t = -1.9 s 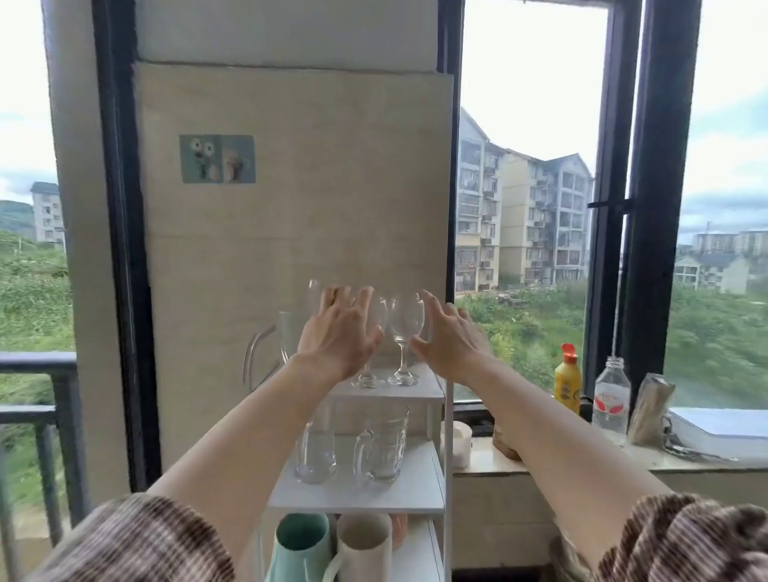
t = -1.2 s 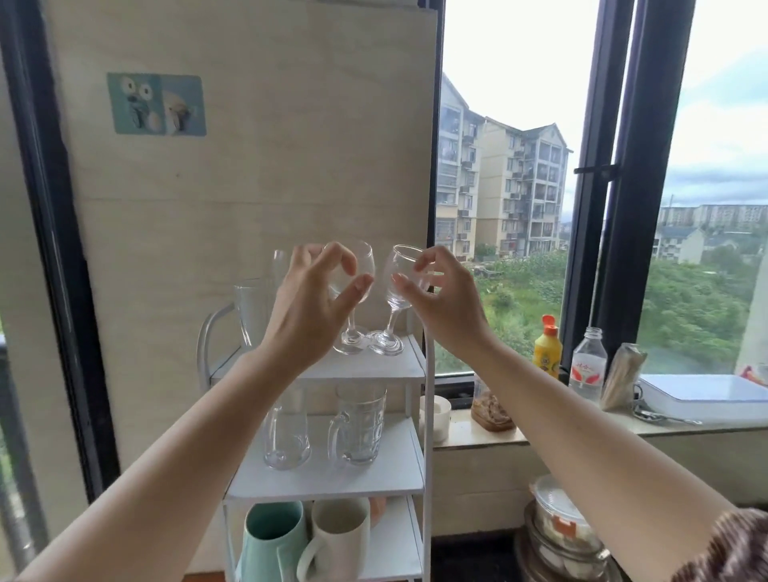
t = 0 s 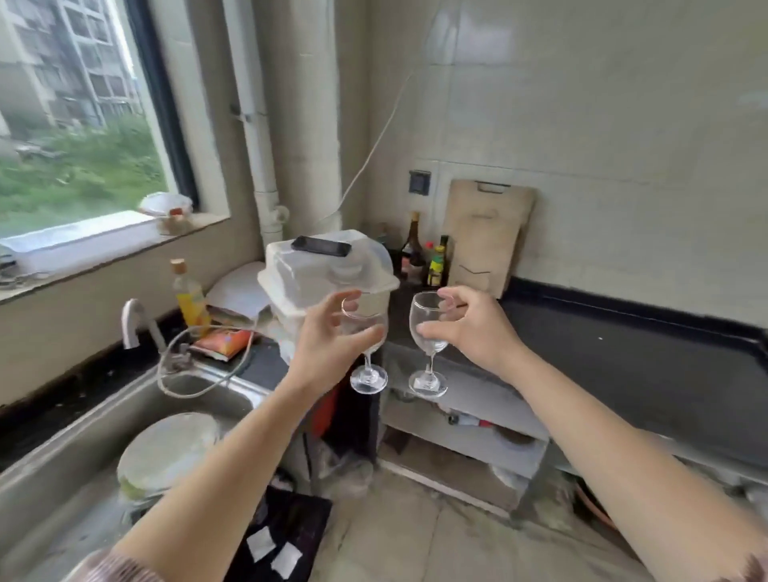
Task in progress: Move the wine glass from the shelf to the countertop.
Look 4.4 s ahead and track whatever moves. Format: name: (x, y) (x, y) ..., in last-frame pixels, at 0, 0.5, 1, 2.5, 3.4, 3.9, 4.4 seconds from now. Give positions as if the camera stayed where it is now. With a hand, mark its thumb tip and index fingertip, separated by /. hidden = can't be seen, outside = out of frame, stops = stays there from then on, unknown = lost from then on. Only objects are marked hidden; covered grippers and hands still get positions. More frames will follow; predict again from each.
small wine glass: (365, 337) (536, 304) (582, 290) (569, 294) stops
small wine glass: (428, 336) (573, 316) (615, 296) (589, 297) stops
left hand: (386, 330)/(370, 293) (554, 298)/(548, 278) (598, 285)/(587, 269) (581, 286)/(567, 272) (450, 303)/(436, 294) (185, 426)/(144, 425) outside
right hand: (415, 327)/(429, 291) (568, 304)/(582, 288) (609, 290)/(621, 278) (590, 289)/(597, 281) (473, 300)/(464, 284) (251, 385)/(231, 349) outside

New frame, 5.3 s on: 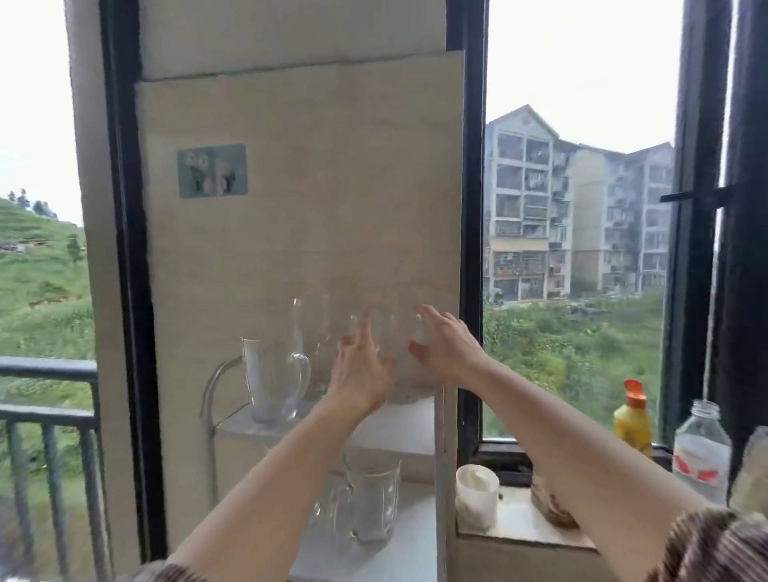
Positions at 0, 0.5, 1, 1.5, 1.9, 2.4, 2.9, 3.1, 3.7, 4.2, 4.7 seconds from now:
small wine glass: (370, 348) (373, 347) (436, 301) outside hidden hidden hidden hidden hidden hidden hidden
small wine glass: (409, 343) (417, 349) (508, 307) outside hidden hidden hidden hidden hidden hidden hidden
left hand: (393, 351)/(367, 305) (380, 335)/(365, 325) (461, 302)/(435, 283) outside unknown
right hand: (405, 343)/(414, 301) (389, 340)/(413, 330) (492, 299)/(526, 278) outside unknown

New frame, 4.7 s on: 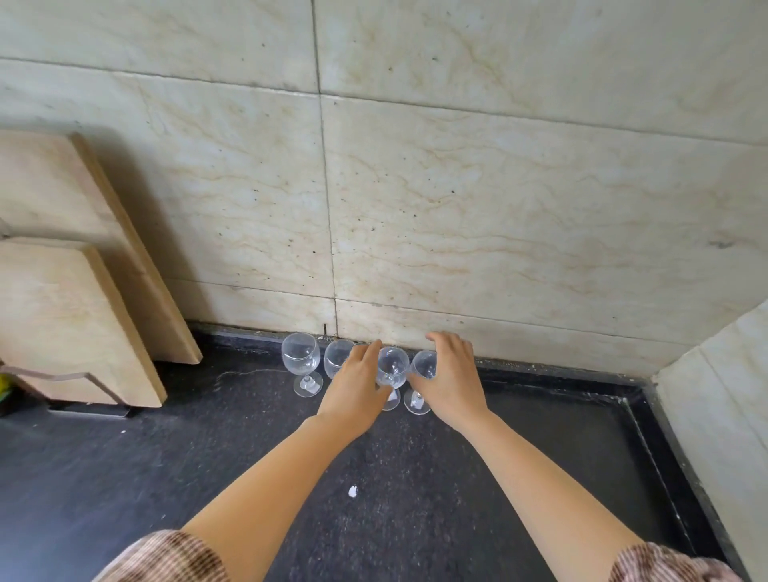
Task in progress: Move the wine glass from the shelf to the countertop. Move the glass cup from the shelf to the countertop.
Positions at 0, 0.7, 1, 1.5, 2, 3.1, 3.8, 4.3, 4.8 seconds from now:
left hand: (388, 380)/(376, 334) outside unknown
right hand: (409, 370)/(426, 334) outside unknown

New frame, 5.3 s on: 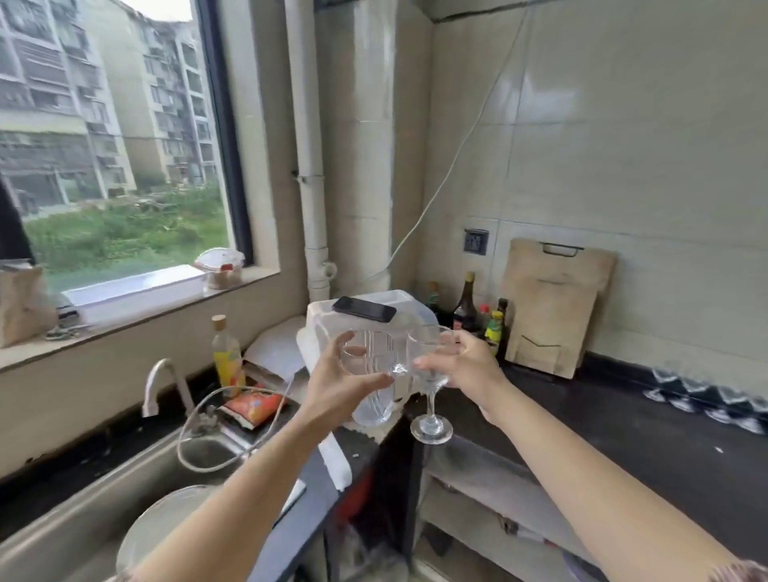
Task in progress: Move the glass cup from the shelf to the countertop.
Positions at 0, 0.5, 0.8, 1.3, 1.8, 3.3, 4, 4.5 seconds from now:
large wine glass: (430, 376) (540, 360) (616, 378) (720, 401) outside outside stops
ribbed glass mug: (368, 377) (502, 348) (577, 365) (673, 386) (678, 394) (673, 400) stops
left hand: (395, 379)/(360, 330) (518, 360)/(497, 327) (592, 377)/(569, 345) (686, 401)/(661, 374) (682, 407)/(674, 384) (669, 383)/(646, 364) (495, 397)/(474, 380) (144, 533)/(96, 504)
right hand: (412, 361)/(431, 340) (528, 353)/(546, 335) (604, 368)/(624, 356) (711, 393)/(727, 383) outside (737, 374)/(753, 369) (527, 385)/(525, 365) (232, 476)/(237, 425)

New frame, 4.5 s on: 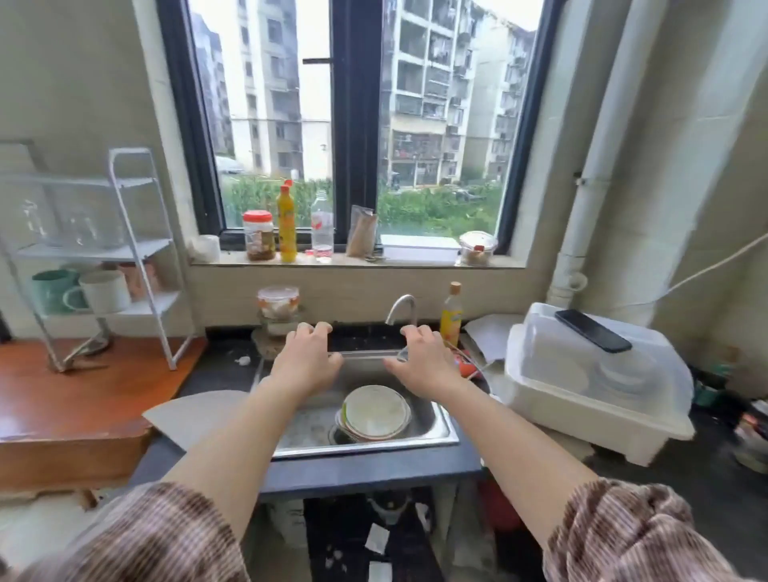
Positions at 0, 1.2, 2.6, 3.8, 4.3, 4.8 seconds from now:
tall smooth glass mug: (43, 222) (43, 222) (60, 249) outside outside outside
wide patterned glass mug: (91, 227) (91, 227) (126, 258) outside outside outside
left hand: (336, 352)/(327, 328) (35, 213)/(9, 201) (41, 240)/(56, 256) outside outside outside
right hand: (384, 357)/(403, 335) (58, 224)/(77, 211) (112, 250)/(103, 261) outside outside outside

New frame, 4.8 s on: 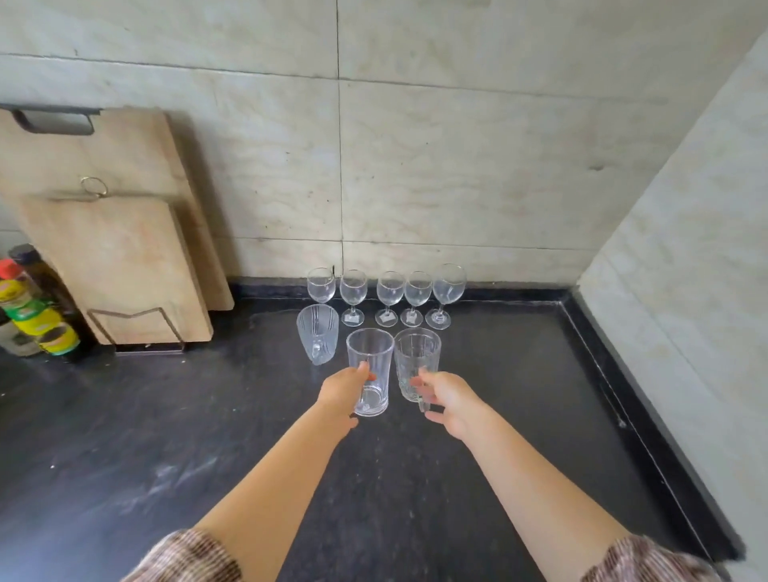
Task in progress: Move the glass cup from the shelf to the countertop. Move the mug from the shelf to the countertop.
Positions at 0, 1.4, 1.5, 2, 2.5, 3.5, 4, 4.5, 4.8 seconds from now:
tall smooth glass mug: (370, 372) (369, 334) (369, 334) (369, 334) hidden hidden hidden hidden hidden
wide patterned glass mug: (418, 365) (409, 336) (409, 336) (409, 336) hidden hidden hidden hidden hidden
left hand: (366, 366)/(376, 380) (335, 370)/(332, 374) (302, 392)/(303, 394) outside unknown
right hand: (418, 371)/(409, 385) (383, 375)/(400, 392) (354, 390)/(366, 408) outside unknown

